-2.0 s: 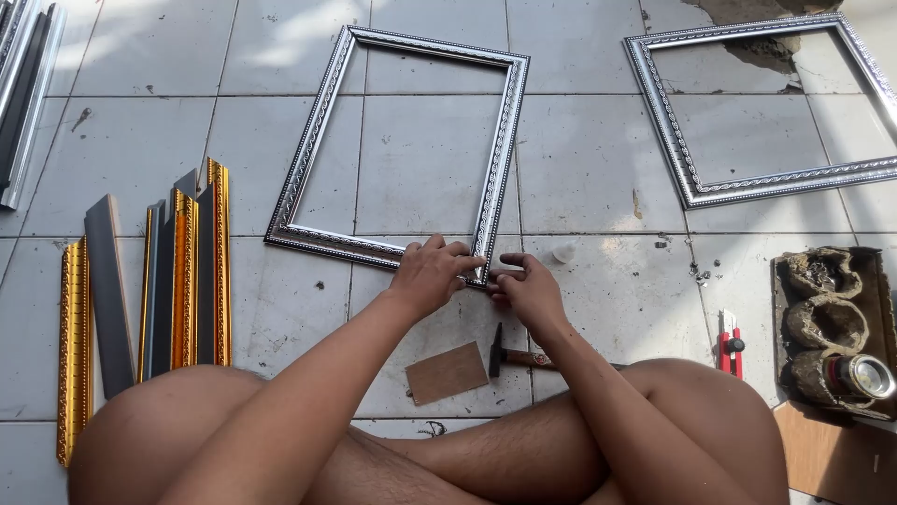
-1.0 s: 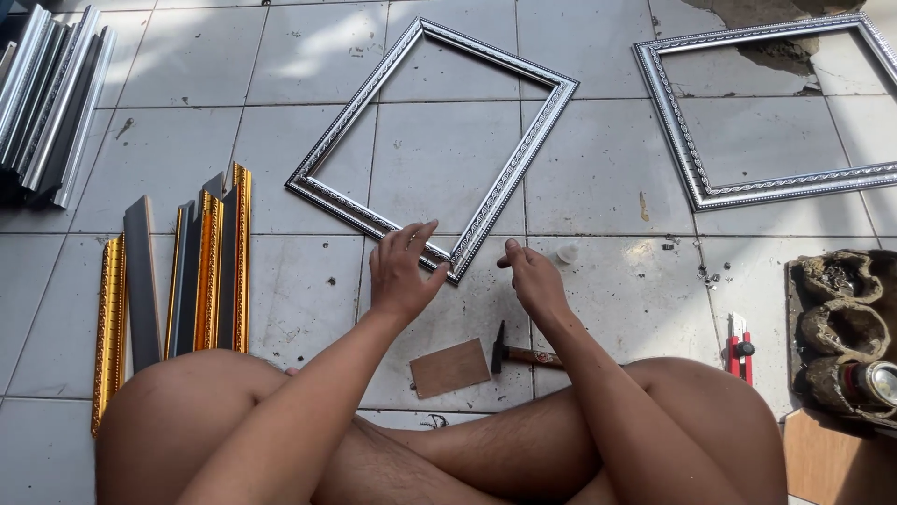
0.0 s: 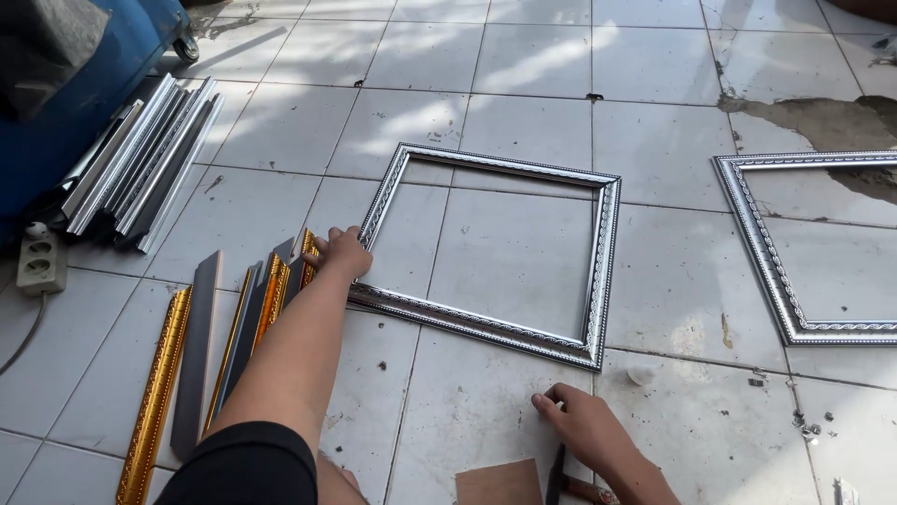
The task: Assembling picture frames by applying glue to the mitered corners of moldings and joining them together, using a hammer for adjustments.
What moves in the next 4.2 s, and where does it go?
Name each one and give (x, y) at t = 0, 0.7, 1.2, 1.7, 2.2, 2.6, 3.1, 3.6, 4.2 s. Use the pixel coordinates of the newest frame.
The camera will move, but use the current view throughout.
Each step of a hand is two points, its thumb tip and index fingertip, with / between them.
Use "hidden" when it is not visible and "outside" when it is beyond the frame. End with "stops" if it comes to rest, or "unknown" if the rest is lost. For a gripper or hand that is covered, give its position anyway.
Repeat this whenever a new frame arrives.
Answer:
silver ornate picture frame: (493, 250) (469, 268) (484, 209) (465, 239) (455, 265) (459, 251) stops
left hand: (358, 255)/(358, 235) (614, 239)/(579, 201) (592, 263)/(597, 228) (541, 361)/(556, 334) (504, 394)/(502, 370) (526, 400)/(522, 368) (529, 390)/(523, 364) (530, 392)/(521, 365) (530, 392)/(542, 361)
right hand: (539, 400)/(545, 411) (529, 412)/(544, 427) (536, 390)/(550, 408) (556, 399)/(570, 414) (573, 382)/(576, 402) (563, 361)/(569, 390) (553, 356)/(562, 386) stops

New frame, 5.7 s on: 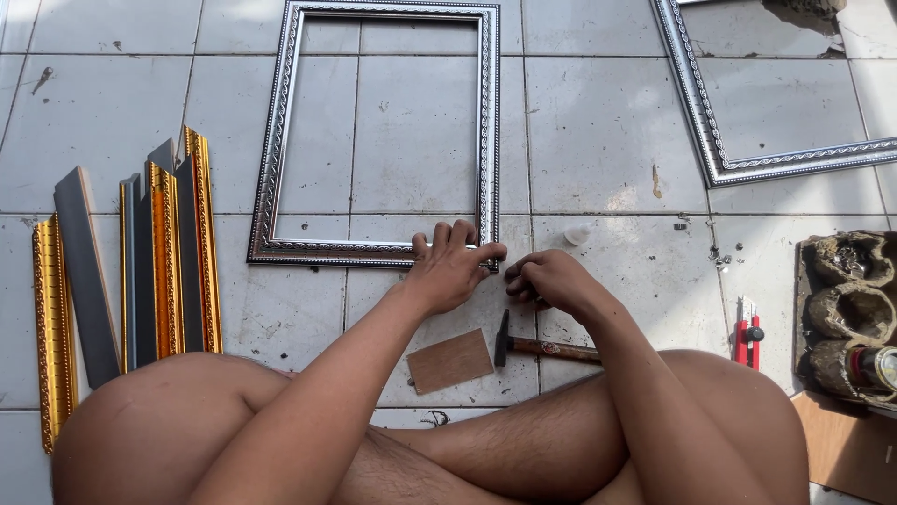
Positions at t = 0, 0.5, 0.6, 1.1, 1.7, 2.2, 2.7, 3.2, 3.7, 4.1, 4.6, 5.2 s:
small white glue bottle: (575, 236) (575, 236) (575, 236) (575, 236) (589, 240) (516, 274) (513, 274) (513, 272) (514, 272) (514, 271) (514, 271) (527, 260)
right hand: (528, 274)/(513, 278) (516, 270)/(502, 274) (517, 270)/(500, 273) (517, 272)/(502, 274) (572, 246)/(594, 227) (523, 289)/(524, 269) (516, 285)/(524, 275) (514, 284)/(523, 275) (512, 283)/(521, 276) (512, 282)/(522, 276) (511, 281)/(521, 275) (526, 272)/(533, 262)

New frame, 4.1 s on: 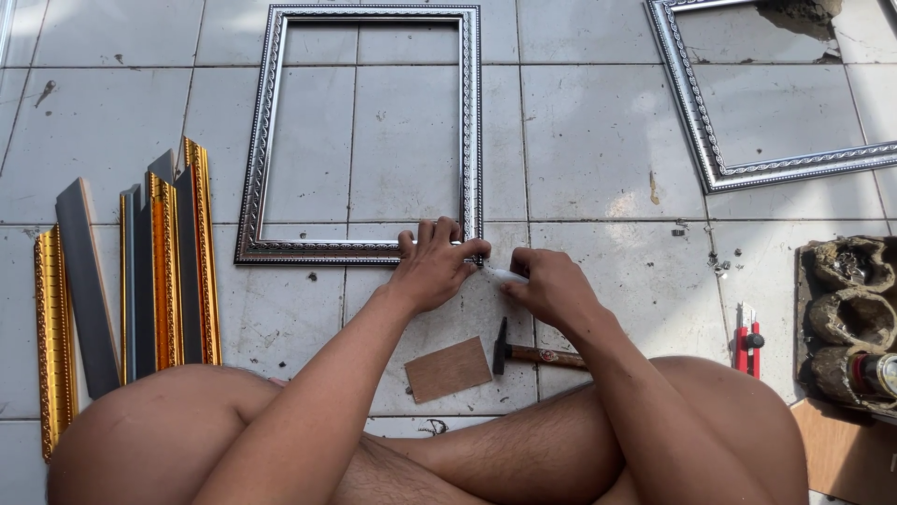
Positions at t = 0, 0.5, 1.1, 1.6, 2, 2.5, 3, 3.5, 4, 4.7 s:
silver ornate picture frame: (366, 132) (366, 132) (364, 131) (364, 123) (364, 125) (362, 122) (363, 118) (382, 115) (378, 119) (362, 125)
small white glue bottle: (510, 278) (509, 278) (522, 266) (586, 215) (576, 221) (575, 230) stops
left hand: (472, 263)/(481, 252) (472, 263)/(481, 251) (473, 261)/(482, 252) (470, 254)/(480, 247) (472, 255)/(480, 248) (473, 254)/(481, 246) (472, 251)/(479, 244) (473, 258)/(479, 247) (475, 255)/(480, 246) (477, 246)/(484, 240)
right hand: (508, 288)/(519, 282) (507, 288)/(518, 281) (522, 278)/(530, 268) (574, 221)/(582, 211) (567, 233)/(577, 213) (571, 249)/(594, 240) (485, 277)/(489, 273) (511, 260)/(514, 252) stops

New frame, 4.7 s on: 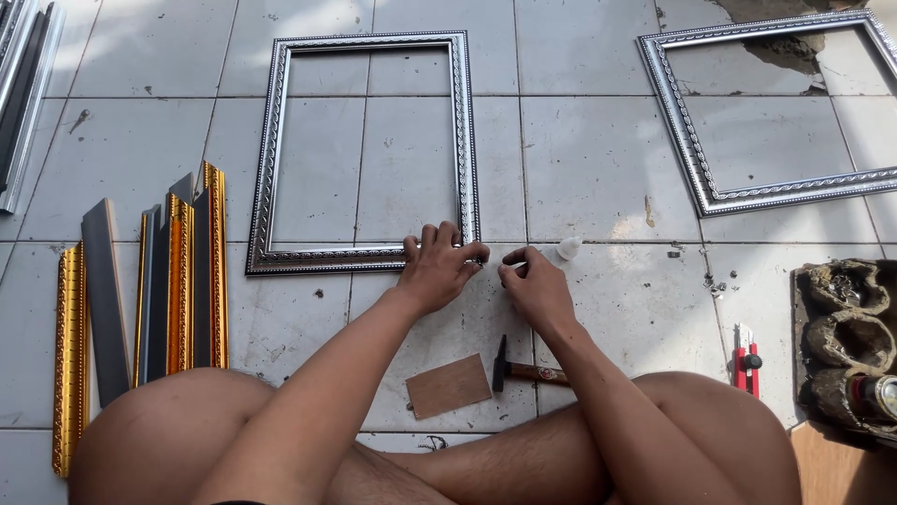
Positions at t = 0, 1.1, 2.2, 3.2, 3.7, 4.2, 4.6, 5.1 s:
silver ornate picture frame: (367, 150) (375, 158) (412, 140) (411, 160) (410, 157) (410, 161) stops
left hand: (475, 263)/(481, 257) (483, 286)/(479, 269) (427, 257)/(449, 243) (448, 301)/(445, 260) (456, 292)/(453, 269) (365, 250)/(323, 259) (354, 249)/(307, 253) (355, 241)/(303, 251)
right hand: (504, 270)/(511, 263) (507, 275)/(512, 267) (514, 251)/(517, 254) (498, 273)/(499, 276) (493, 276)/(495, 278) (491, 278)/(495, 279) (485, 278)/(488, 277) (483, 270)/(489, 273)

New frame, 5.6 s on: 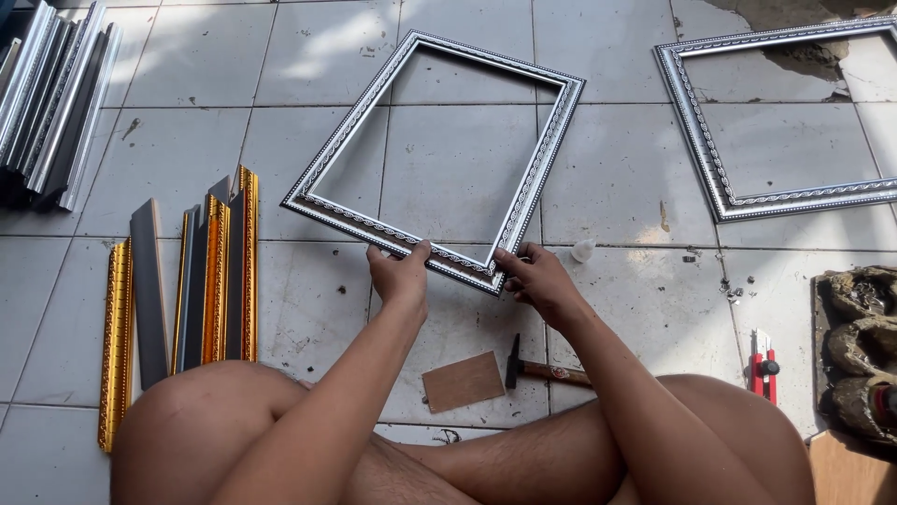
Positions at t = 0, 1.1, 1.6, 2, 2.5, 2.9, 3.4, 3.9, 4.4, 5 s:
silver ornate picture frame: (442, 154) (516, 85) (588, 34) (633, 13) (697, 31) (718, 77) (761, 97) (750, 145) (747, 157) (747, 156)
small white glue bottle: (582, 251) (582, 251) (582, 251) (582, 251) (582, 251) (582, 251) (582, 251) (564, 242) (560, 258) (556, 255)
left hand: (424, 243)/(371, 246) (476, 245)/(421, 201) (470, 250)/(425, 205) (480, 267)/(481, 209) (501, 256)/(490, 220) (503, 258)/(496, 232) (505, 261)/(500, 238) (511, 269)/(510, 248) stops
right hand: (494, 249)/(504, 261) (504, 245)/(512, 248) (504, 246)/(514, 245) (503, 250)/(516, 242) (501, 258)/(521, 259) (498, 265)/(514, 268) (588, 267)/(634, 238) (555, 258)/(548, 243) (551, 280)/(544, 260) (542, 277)/(532, 254)

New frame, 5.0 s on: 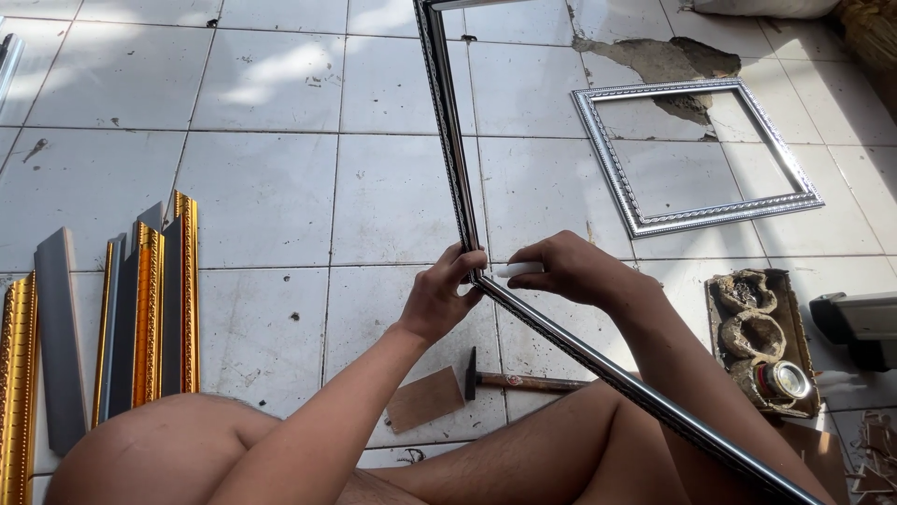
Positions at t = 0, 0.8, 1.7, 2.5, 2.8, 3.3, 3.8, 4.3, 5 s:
silver ornate picture frame: (673, 182) (673, 178) (689, 160) (664, 68) (595, 82) (512, 118) (510, 121) (506, 117) (559, 95)
small white glue bottle: (526, 268) (526, 263) (566, 279) hidden hidden hidden hidden hidden hidden
left hand: (484, 285)/(484, 265) (482, 284)/(483, 263) (482, 279)/(479, 256) (489, 263)/(425, 192) (460, 242)/(455, 241) (468, 260)/(457, 263) (465, 257)/(454, 262) (464, 252)/(452, 254) (457, 254)/(453, 253)
right hand: (515, 289)/(503, 269) (519, 281)/(508, 265) (565, 290)/(580, 258) (507, 254)/(506, 241) (524, 250)/(514, 243) (521, 250)/(510, 249) (519, 245)/(508, 246) (516, 239)/(511, 246) (507, 242)/(502, 240)

